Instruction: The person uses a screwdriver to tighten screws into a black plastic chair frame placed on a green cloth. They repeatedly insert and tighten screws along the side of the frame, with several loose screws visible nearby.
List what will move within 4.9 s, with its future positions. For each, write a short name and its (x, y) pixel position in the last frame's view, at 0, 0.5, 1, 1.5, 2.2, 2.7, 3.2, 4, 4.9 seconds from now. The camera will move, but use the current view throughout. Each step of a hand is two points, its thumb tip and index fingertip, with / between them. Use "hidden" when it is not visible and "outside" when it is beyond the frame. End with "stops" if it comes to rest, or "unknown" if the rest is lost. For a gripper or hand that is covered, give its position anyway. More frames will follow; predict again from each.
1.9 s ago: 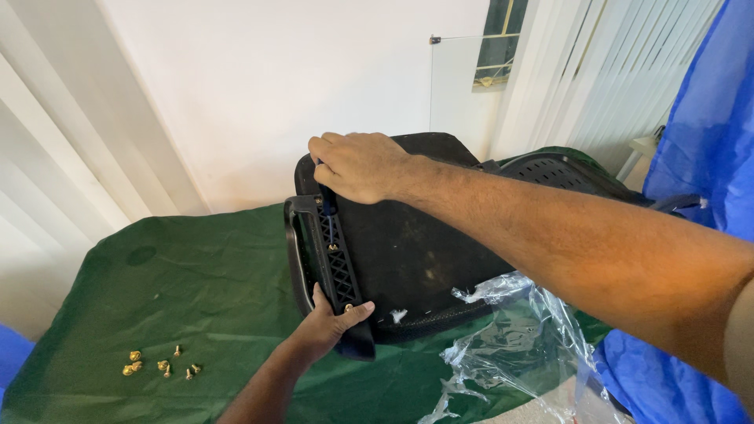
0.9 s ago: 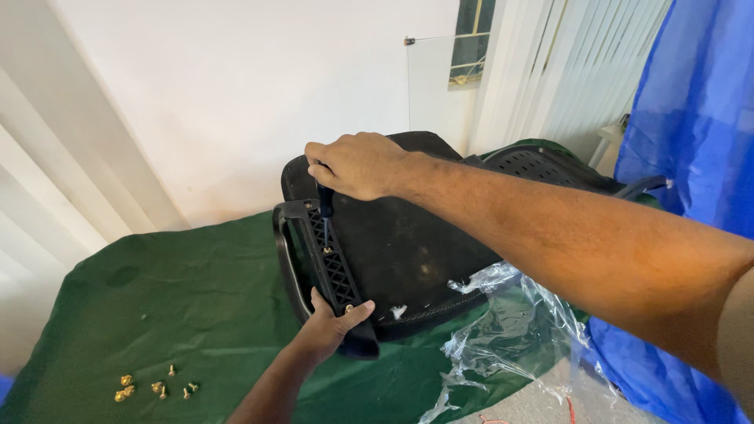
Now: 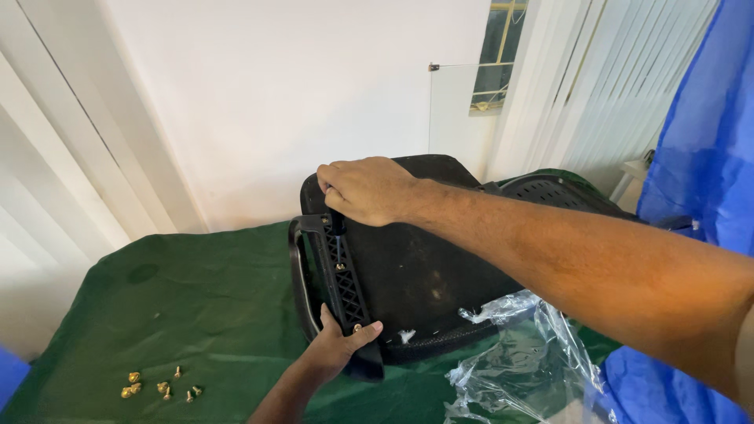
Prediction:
dark blue-handled screwdriver: (337, 224) (343, 222) (358, 220) (355, 220) (344, 225) stops
gold screw: (341, 266) (347, 266) (368, 263) (359, 267) (345, 269) stops
left hand: (380, 325)/(318, 310) (377, 330)/(329, 307) (391, 328)/(337, 308) (387, 332)/(329, 309) (381, 327)/(327, 305) (381, 324)/(329, 301) (378, 323)/(320, 307) stops
right hand: (328, 190)/(331, 190) (328, 183)/(330, 184) (348, 185)/(347, 182) (346, 187)/(349, 183) (335, 194)/(342, 187) (337, 191)/(339, 188) (341, 193)/(333, 184) (330, 192)/(341, 185) (336, 198)/(344, 187)

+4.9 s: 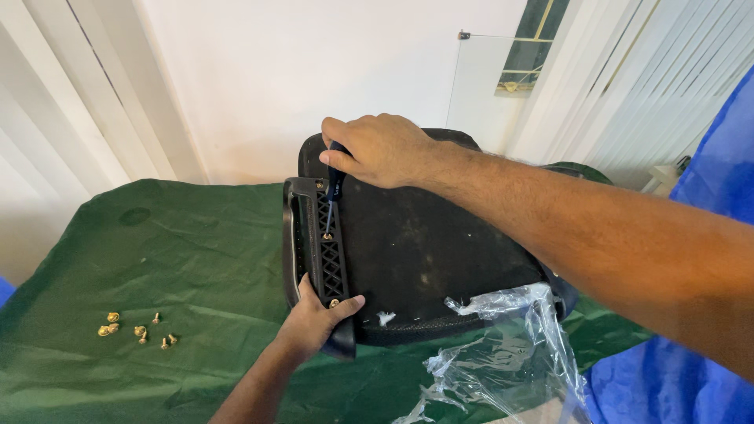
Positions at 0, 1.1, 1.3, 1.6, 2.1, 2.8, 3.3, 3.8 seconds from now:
right hand: (329, 158)/(342, 149) (325, 153)/(326, 152) (321, 155)/(333, 152) (333, 149)/(332, 145) (330, 150)/(334, 141) (338, 158)/(333, 150) (333, 162)/(336, 153) (339, 150)/(342, 150)

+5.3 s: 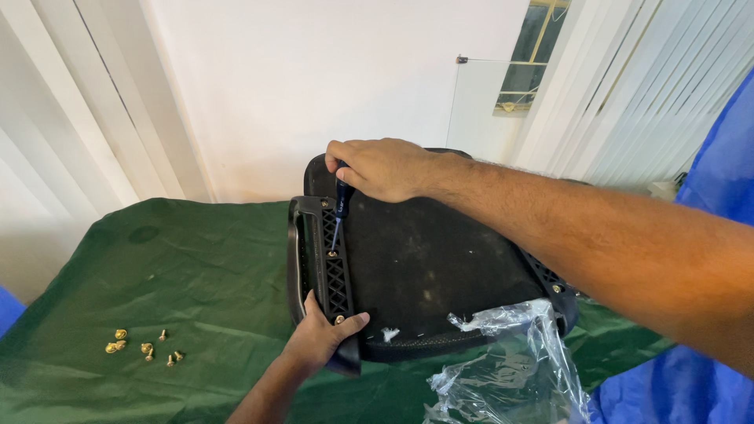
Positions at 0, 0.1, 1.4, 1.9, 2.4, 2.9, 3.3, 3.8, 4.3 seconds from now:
right hand: (339, 173)/(341, 170) (337, 174)/(341, 170) (329, 171)/(333, 166) (336, 169)/(328, 164) (332, 169)/(337, 165) (325, 165)/(341, 162) (338, 168)/(334, 163) (329, 165)/(342, 165) (318, 170)/(335, 166)

